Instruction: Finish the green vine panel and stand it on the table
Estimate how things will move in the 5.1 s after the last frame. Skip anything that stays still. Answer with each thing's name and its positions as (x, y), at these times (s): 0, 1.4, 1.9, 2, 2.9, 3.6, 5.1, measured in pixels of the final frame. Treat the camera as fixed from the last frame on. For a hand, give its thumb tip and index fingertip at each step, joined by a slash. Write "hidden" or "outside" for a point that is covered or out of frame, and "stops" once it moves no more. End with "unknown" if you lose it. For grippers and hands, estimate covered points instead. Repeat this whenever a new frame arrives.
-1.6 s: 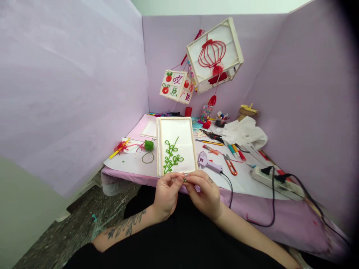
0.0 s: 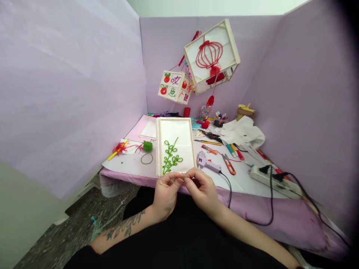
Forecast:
wooden lantern frame with green vine panel: (176, 147) (180, 152) stops
left hand: (183, 178)/(182, 176) (180, 176)/(184, 176) (177, 174)/(180, 174) stops
right hand: (186, 179)/(185, 183) (185, 143)/(185, 147) (189, 146)/(189, 149) (188, 146)/(188, 149) (187, 147)/(188, 151) (190, 146)/(188, 148) (191, 144)/(190, 146)

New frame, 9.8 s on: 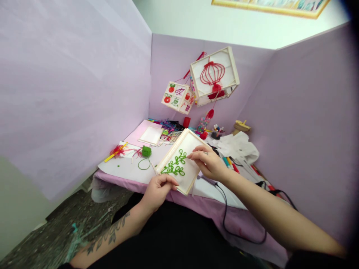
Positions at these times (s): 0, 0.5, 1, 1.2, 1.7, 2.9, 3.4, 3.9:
wooden lantern frame with green vine panel: (182, 161) (181, 161) (181, 162) (181, 159) (180, 160) (168, 160) (165, 161) (164, 162)
left hand: (175, 185)/(176, 185) (175, 185)/(177, 185) (175, 185)/(175, 184) (171, 183)/(171, 181) (172, 183)/(168, 186) (139, 173)/(157, 170) (153, 185)/(145, 167) (148, 175)/(145, 168)
right hand: (195, 159)/(190, 160) (195, 156)/(187, 155) (198, 156)/(191, 154) (212, 143)/(213, 142) (204, 141)/(200, 139) (186, 133)/(185, 140) (181, 132)/(181, 139) (177, 131)/(177, 138)

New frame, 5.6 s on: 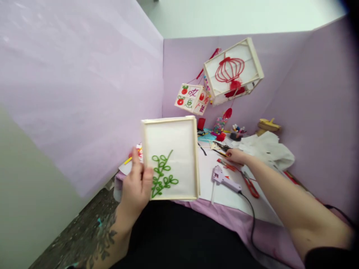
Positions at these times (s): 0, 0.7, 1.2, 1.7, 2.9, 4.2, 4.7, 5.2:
wooden lantern frame with green vine panel: (171, 158) (199, 171) (202, 174) stops
yellow and black craft knife: hidden (225, 188) (225, 191) (224, 193) (223, 192) (245, 193) (223, 188) (259, 193)
left hand: (147, 170)/(134, 148) (181, 175)/(172, 153) (184, 178)/(175, 155) stops
right hand: (222, 143)/(223, 142) (235, 199)/(223, 186) (236, 201)/(222, 190) (235, 202)/(221, 191) (233, 202)/(221, 189) (240, 202)/(227, 202) (220, 194)/(211, 194) (247, 196)/(237, 194)

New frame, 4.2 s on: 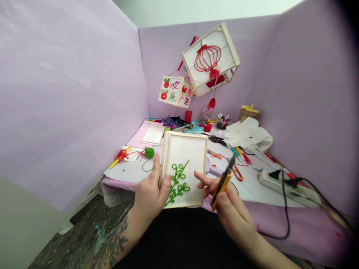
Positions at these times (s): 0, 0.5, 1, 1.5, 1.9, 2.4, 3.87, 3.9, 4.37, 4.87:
wooden lantern frame with green vine panel: (185, 170) (185, 170) (185, 169) (186, 169) (186, 168) (186, 169) (186, 169) (186, 169) (177, 168) (152, 141)
yellow and black craft knife: (224, 182) (205, 180) (235, 179) (204, 174) (190, 167) (241, 154) (199, 187) (198, 186) (282, 167) (282, 174)
left hand: (166, 177)/(156, 154) (169, 176)/(158, 153) (168, 176)/(158, 154) (168, 177)/(158, 153) (169, 177)/(159, 155) (169, 177)/(158, 154) (168, 177)/(158, 153) (168, 177)/(158, 153) (158, 172)/(147, 152) (130, 154)/(114, 133)
right hand: (220, 191)/(209, 193) (201, 187)/(194, 187) (225, 185)/(216, 184) (190, 179)/(191, 177) (186, 173)/(185, 176) (220, 160)/(218, 163) (198, 182)/(196, 186) (197, 183)/(195, 186) (245, 166)/(250, 171) (247, 172)/(250, 174)

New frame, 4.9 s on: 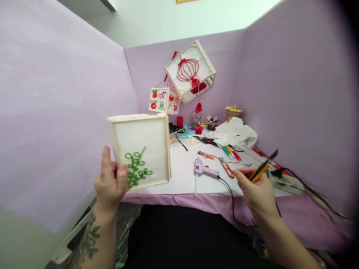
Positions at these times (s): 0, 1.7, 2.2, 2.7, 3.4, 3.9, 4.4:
wooden lantern frame with green vine panel: (141, 152) (171, 142) stops
yellow and black craft knife: (263, 167) (199, 162) (144, 173) (140, 186) (139, 191) (139, 193) (138, 194)
left hand: (123, 165)/(105, 148) (167, 172)/(166, 168) unknown
right hand: (233, 169)/(237, 171) (181, 173)/(184, 170) (134, 186)/(134, 188) (133, 197)/(135, 206) (132, 205)/(134, 213) (131, 207)/(134, 216) (131, 209)/(134, 217)

